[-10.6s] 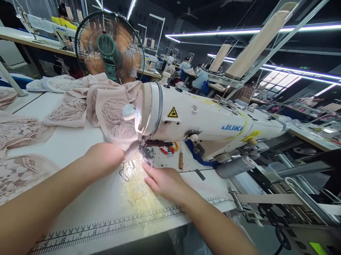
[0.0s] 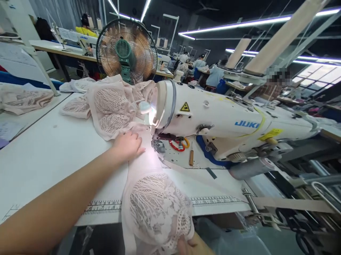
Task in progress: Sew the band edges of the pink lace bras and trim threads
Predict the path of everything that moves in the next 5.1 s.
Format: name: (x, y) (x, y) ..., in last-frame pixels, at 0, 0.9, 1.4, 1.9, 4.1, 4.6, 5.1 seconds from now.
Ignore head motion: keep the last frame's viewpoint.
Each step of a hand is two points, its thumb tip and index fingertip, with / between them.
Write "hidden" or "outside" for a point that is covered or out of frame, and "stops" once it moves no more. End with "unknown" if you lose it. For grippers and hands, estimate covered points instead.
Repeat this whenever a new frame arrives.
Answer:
pink lace bra: (155, 207) (159, 205) (157, 201) (157, 208) (136, 170) (126, 178) (122, 183)
left hand: (143, 148)/(139, 144) (147, 142)/(147, 144) (142, 135)/(141, 137) (150, 177)/(151, 171) (141, 146)/(150, 147) (141, 159)/(143, 153) (147, 165)/(146, 166)

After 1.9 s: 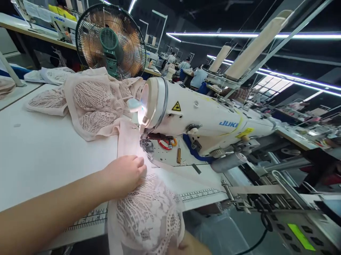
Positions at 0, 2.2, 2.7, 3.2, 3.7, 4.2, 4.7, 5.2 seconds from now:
pink lace bra: (147, 210) (124, 173) (113, 183) (108, 189) (109, 191) (109, 175) (108, 165) (111, 160)
left hand: (139, 178)/(140, 172) (129, 146)/(138, 147) (130, 160)/(131, 154) (135, 166)/(134, 167) (141, 173)/(146, 172) (137, 160)/(144, 161) (135, 148)/(141, 150) (134, 139)/(137, 142)
right hand: outside/(146, 247) (137, 179)/(117, 163) unknown

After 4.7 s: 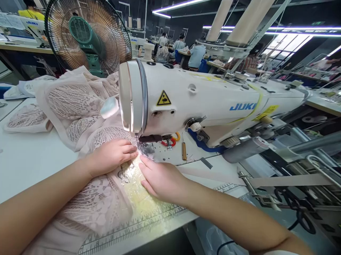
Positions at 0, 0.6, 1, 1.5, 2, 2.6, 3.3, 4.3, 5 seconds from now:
pink lace bra: (101, 181) (104, 175) (105, 187) (115, 184) (122, 181) (124, 184) (124, 181) (127, 179) (129, 176)
left hand: (131, 155)/(139, 155) (128, 145)/(134, 146) (116, 171)/(114, 178) (115, 161)/(117, 163) (123, 165)/(130, 155) (127, 160)/(128, 161) (137, 167)/(137, 161) (140, 164)/(137, 156) (139, 182)/(134, 165)
right hand: (143, 181)/(143, 169) (144, 182)/(142, 169) (148, 186)/(141, 173) (138, 193)/(144, 201) (147, 178)/(155, 185) (148, 175)/(155, 180) (150, 176)/(145, 173) (150, 170)/(148, 170) (152, 171)/(150, 173)

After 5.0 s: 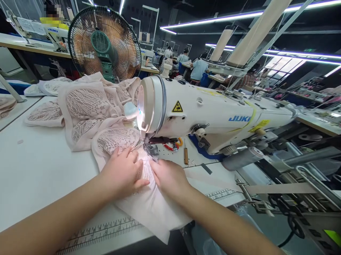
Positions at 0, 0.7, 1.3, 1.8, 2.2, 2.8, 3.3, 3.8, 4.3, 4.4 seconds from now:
pink lace bra: (136, 174) (133, 163) (129, 150) (131, 141) (129, 137) stops
left hand: (145, 180)/(140, 164) (124, 181)/(129, 151) (119, 160)/(125, 137) (120, 149)/(120, 131) (119, 144)/(117, 128) (143, 174)/(144, 155) (144, 182)/(146, 159) (146, 208)/(157, 173) (150, 210)/(153, 185) (150, 214)/(155, 187)
right hand: (157, 171)/(155, 173) (159, 178)/(155, 177) (159, 175)/(147, 156) (162, 176)/(148, 161) (161, 177)/(149, 162) (159, 175)/(150, 161) (169, 192)/(159, 188) (175, 202)/(160, 196) (179, 202)/(163, 197) (180, 203)/(161, 197)

